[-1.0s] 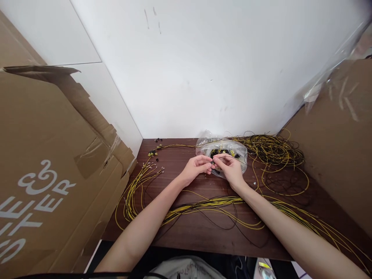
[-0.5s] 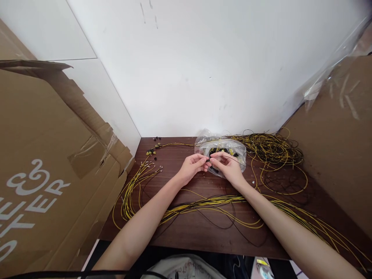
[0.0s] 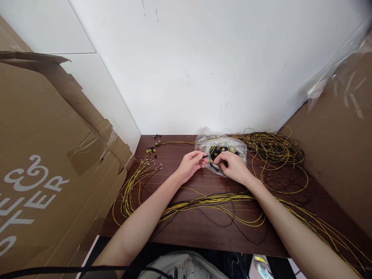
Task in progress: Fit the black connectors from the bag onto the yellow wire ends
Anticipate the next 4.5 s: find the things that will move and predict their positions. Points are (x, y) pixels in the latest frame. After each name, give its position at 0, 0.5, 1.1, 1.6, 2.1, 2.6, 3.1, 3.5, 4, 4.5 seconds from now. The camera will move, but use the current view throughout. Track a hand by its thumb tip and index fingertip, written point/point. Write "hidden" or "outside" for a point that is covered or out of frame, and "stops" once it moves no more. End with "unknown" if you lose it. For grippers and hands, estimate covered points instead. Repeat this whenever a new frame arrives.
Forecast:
left hand: (206, 154)/(206, 156) (206, 156)/(207, 154) (206, 158)/(207, 152) (205, 157)/(206, 151) (208, 158)/(209, 154) (212, 161)/(214, 159) (212, 163)/(215, 160) (212, 162)/(214, 160) (210, 161)/(209, 158) (211, 163)/(208, 161)
right hand: (222, 164)/(215, 164) (217, 164)/(214, 165) (217, 164)/(212, 164) (217, 162)/(212, 165) (212, 161)/(207, 162) (214, 157)/(213, 156) (214, 158)/(213, 157) (213, 158)/(212, 158) (211, 159)/(210, 160) (211, 160)/(210, 161)

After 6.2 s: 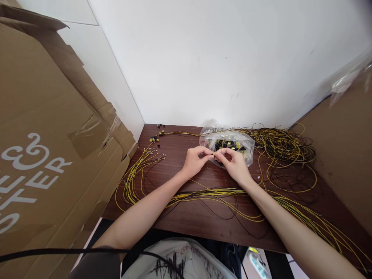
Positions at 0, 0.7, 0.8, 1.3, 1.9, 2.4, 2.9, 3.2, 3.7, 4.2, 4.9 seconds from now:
small black and yellow connector: (214, 153) (213, 154) (213, 154) (213, 154) (213, 153) (216, 153) (216, 154) (213, 152) (208, 148) (209, 148) (217, 154)
left hand: (214, 157)/(213, 156) (214, 157)/(212, 157) (213, 156)/(212, 157) (214, 157)/(214, 154) (218, 158)/(214, 150) (217, 155)/(215, 156) (216, 155)/(216, 156) (213, 151)/(215, 155) (209, 146)/(212, 151) (210, 146)/(212, 152) (218, 158)/(218, 156)

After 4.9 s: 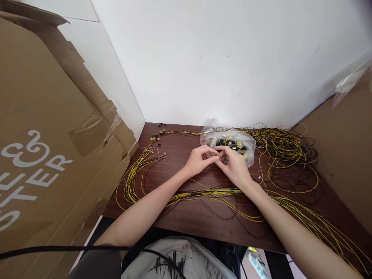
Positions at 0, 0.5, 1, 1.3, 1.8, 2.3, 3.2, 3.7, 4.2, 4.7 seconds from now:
left hand: (219, 158)/(219, 155) (214, 151)/(215, 152) (216, 156)/(218, 154) stops
right hand: (215, 158)/(215, 149) (227, 151)/(222, 150) (223, 153)/(221, 150) (222, 154)/(220, 153) (223, 154)/(223, 152) (226, 150)/(225, 151) (231, 150)/(226, 149) (228, 153)/(226, 151) (232, 152)/(227, 149) (237, 149)/(231, 149)

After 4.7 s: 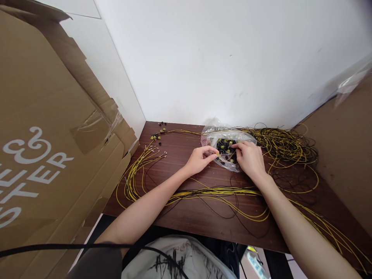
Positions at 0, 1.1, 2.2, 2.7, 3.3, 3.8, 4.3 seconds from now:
small black connector cap: hidden (231, 148) (219, 152) stops
right hand: (238, 149)/(232, 148) (233, 149)/(231, 150) (221, 154)/(219, 153) stops

